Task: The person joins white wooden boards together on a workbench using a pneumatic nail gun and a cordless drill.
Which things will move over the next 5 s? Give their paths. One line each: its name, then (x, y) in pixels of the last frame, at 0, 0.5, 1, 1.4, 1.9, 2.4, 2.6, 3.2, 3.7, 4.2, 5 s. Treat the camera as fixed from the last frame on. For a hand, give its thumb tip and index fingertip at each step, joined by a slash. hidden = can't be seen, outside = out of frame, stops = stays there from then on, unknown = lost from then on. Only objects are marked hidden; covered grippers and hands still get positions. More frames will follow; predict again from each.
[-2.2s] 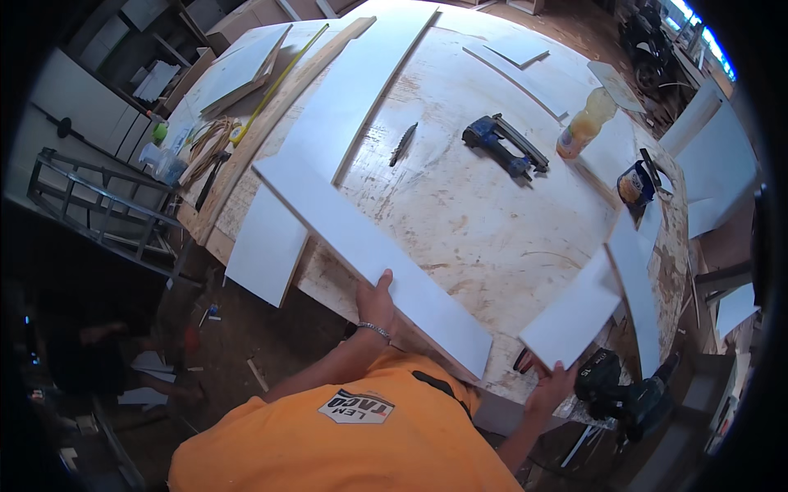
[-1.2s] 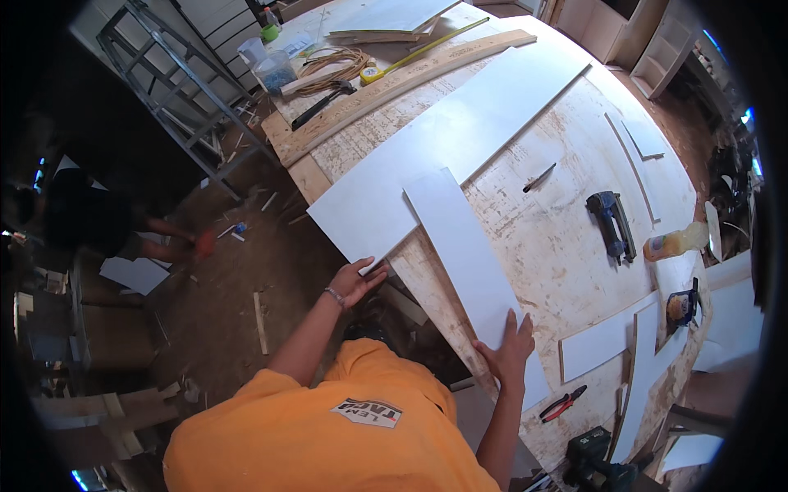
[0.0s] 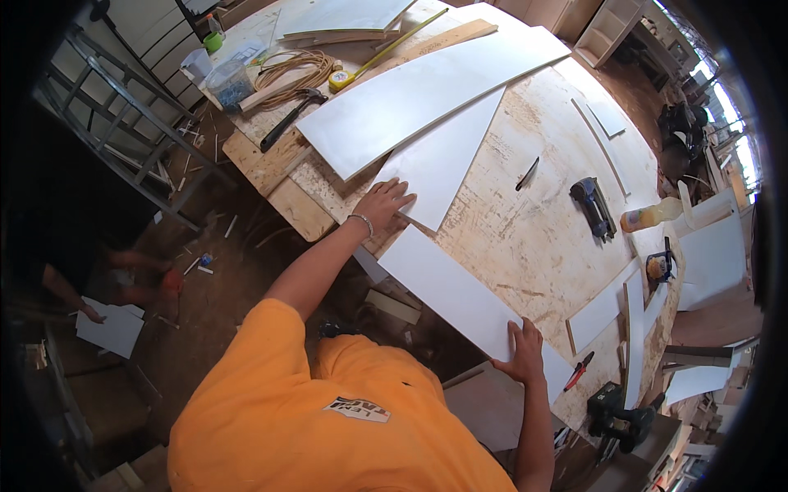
long white board: (470, 301) (463, 292) (469, 279) (478, 284) (485, 282) (475, 279) (467, 275) (467, 282) (465, 280) (447, 281) (465, 299)
short white board: (600, 312) (600, 312) (600, 312) (608, 305) (604, 307) (599, 312) (597, 311) (593, 309) (591, 299) (582, 309) (584, 315)
left hand: (405, 222)/(411, 194) (435, 224)/(442, 199) (446, 267)/(456, 259) (517, 326)/(530, 316) (529, 335)/(533, 322) (541, 353)/(543, 336) (536, 351)/(541, 335) (535, 362)/(530, 346) (535, 363)/(527, 347) (520, 374)/(514, 360) (519, 380)/(517, 367)
right hand: (494, 363)/(513, 324) (481, 338)/(493, 297) (564, 318)/(567, 319) (566, 299)/(591, 317) (576, 330)/(581, 322) (568, 336)/(578, 332) (565, 336)/(574, 335) (557, 331)/(556, 334) (552, 332)/(560, 316) (541, 348)/(554, 330) (546, 341)/(545, 344)

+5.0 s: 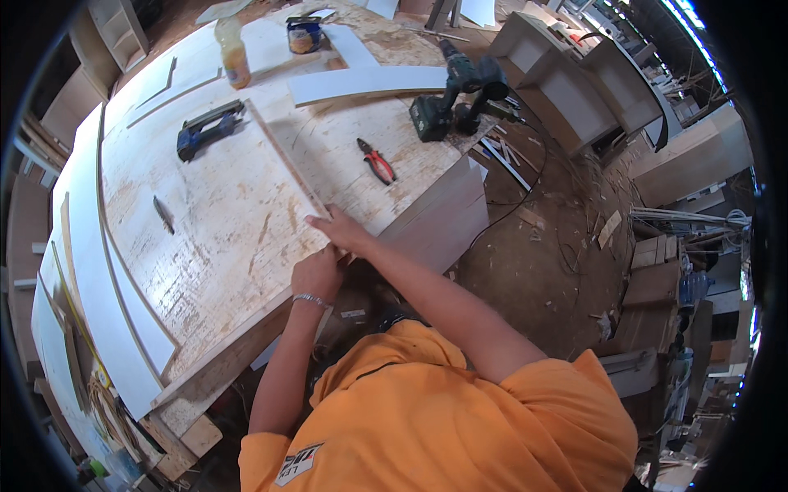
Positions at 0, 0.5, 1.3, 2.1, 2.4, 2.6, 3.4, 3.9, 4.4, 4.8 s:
long white board: (244, 330) (249, 314) (264, 310) (262, 315) (262, 314) (262, 312) (277, 300) (279, 296) (283, 292) (287, 289)
short white board: (291, 166) (294, 168) (307, 191) (323, 221) (323, 221) (321, 219) (328, 220) (329, 213) (329, 205) (328, 204)
green pneumatic nail gun: (499, 111) (475, 124) (539, 170) (395, 232) (392, 231) (391, 229) (392, 219) (394, 216) stops
left hand: (347, 258)/(333, 258) (330, 272)/(312, 241) (333, 277)/(329, 236) (337, 266)/(331, 228) (339, 265)/(331, 228) (336, 267)/(328, 230) (330, 266)/(320, 229) (330, 265)/(332, 238) (341, 273)/(327, 227) (340, 273)/(318, 224)
right hand: (310, 221)/(325, 209) (493, 107)/(491, 101) (541, 173)/(542, 167) (397, 239)/(386, 251) stops

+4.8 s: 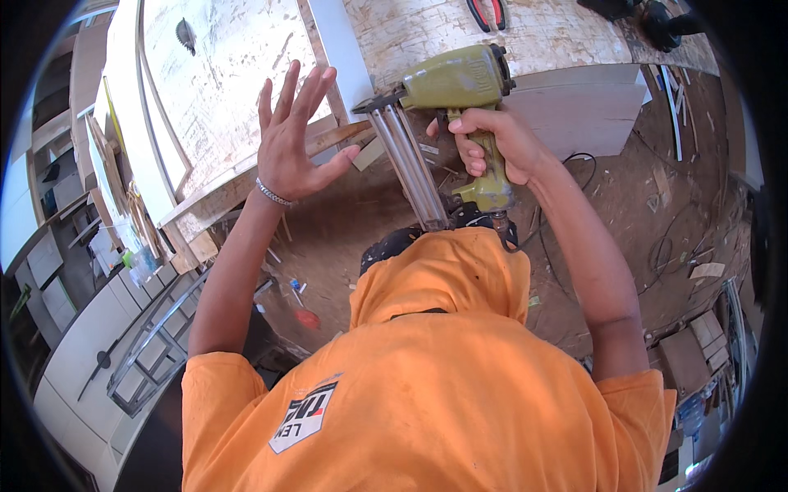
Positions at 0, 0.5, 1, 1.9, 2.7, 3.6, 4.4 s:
long white board: (246, 165) (247, 165) (222, 181) (259, 155) stops
short white board: (335, 43) (340, 43) outside (360, 57) (364, 49) stops
green pneumatic nail gun: (448, 98) (452, 105) (504, 114) (467, 100) stops
left hand: (351, 143)/(325, 68) (342, 138)/(330, 71) (369, 129)/(359, 78) (371, 112)/(374, 56) (373, 112)/(371, 63) stops
right hand: (455, 124)/(436, 134) (456, 132)/(437, 139) (502, 140)/(481, 130) (469, 112)/(473, 123) (468, 114)/(470, 124) (467, 116)/(473, 125) (466, 114)/(467, 125)

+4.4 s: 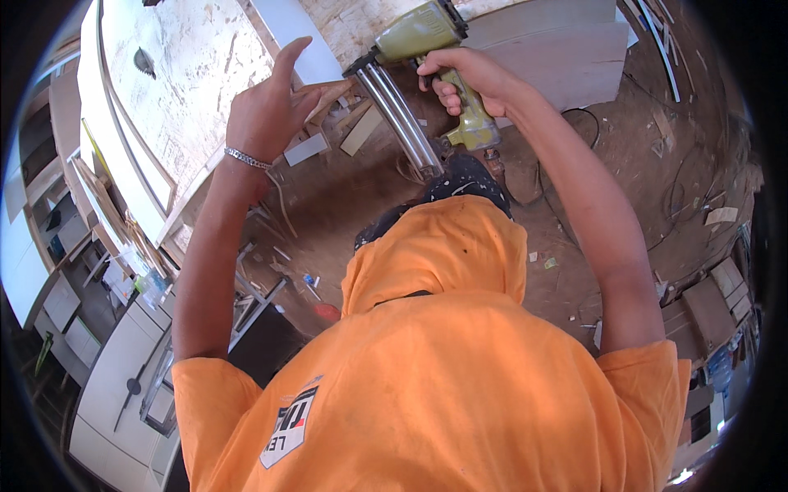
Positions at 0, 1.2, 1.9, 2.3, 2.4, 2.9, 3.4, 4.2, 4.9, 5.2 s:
long white board: (217, 160) (218, 156) (218, 158) (218, 158) (218, 158) (203, 174) (200, 165) stops
short white board: (291, 25) (281, 9) (283, 15) (286, 12) (284, 11) outside stops
green pneumatic nail gun: (419, 55) (421, 53) (417, 52) (420, 52) (419, 53) (471, 12) (626, 123) (700, 66) hidden hidden
left hand: (318, 92)/(305, 42) (333, 94)/(292, 26) (272, 60)/(272, 22) (271, 66)/(273, 23) (272, 68)/(272, 25) (319, 79)/(261, 25) (226, 192)/(178, 83) unknown
right hand: (422, 69)/(426, 81) (422, 66)/(422, 80) (420, 70)/(420, 88) (422, 70)/(422, 86) (421, 72)/(424, 89) (519, 54)/(502, 15) (639, 174)/(643, 125) (696, 105)/(711, 82) unknown

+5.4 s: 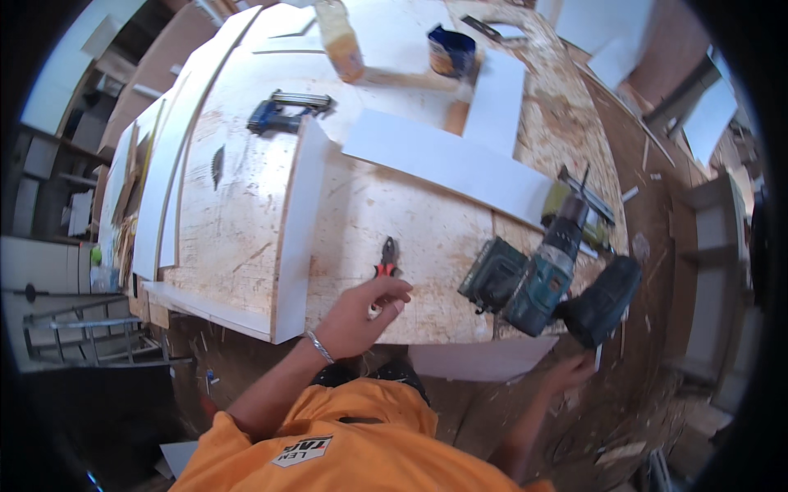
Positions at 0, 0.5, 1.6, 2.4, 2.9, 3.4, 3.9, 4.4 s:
teal cordless drill: (536, 277) (532, 266) (538, 293) (496, 337) (436, 377) (414, 381) (408, 378) (399, 380)
small screw: hidden hidden hidden hidden (329, 331) (306, 350) (300, 348) (293, 347)
left hand: (396, 304)/(401, 292) (434, 45)/(434, 42) (452, 47)/(450, 46) (357, 222)/(370, 220) (321, 317)/(333, 317) (303, 341)/(309, 336) (294, 341)/(302, 338) (296, 340)/(303, 340)
right hand: (573, 346)/(579, 345) (499, 265)/(513, 259) (511, 292)/(523, 283) (472, 357)/(474, 357) (430, 402)/(434, 401) (411, 407)/(416, 403) (407, 406)/(410, 404) (396, 407)/(390, 394)

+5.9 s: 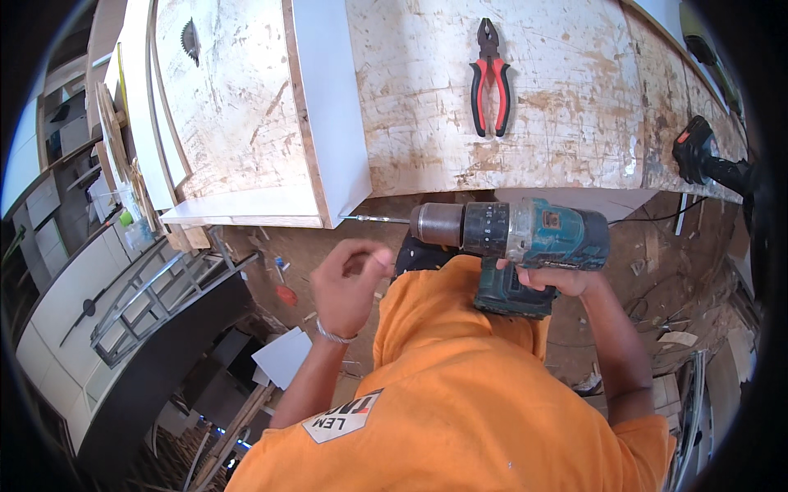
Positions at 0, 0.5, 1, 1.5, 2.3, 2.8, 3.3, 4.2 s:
short white board: (325, 92) (323, 82) (319, 77) (323, 77) (322, 78) (324, 91) (325, 100) (321, 101)
teal cordless drill: (523, 236) (523, 232) (519, 241) (519, 245) (518, 244) (517, 243) (520, 248) (513, 266)
left hand: (377, 247)/(368, 231) (347, 219)/(351, 211) (346, 219)/(345, 215) (343, 218)/(345, 212) (341, 219)/(345, 214) (326, 224)/(310, 190) (318, 227)/(315, 210) (317, 228)/(321, 201)
right hand: (520, 281)/(502, 260) (520, 278)/(504, 259) (515, 281)/(511, 269) (514, 283)/(509, 269) (512, 282)/(506, 266) (512, 281)/(502, 255) (509, 283)/(509, 254) (510, 302)/(501, 265)

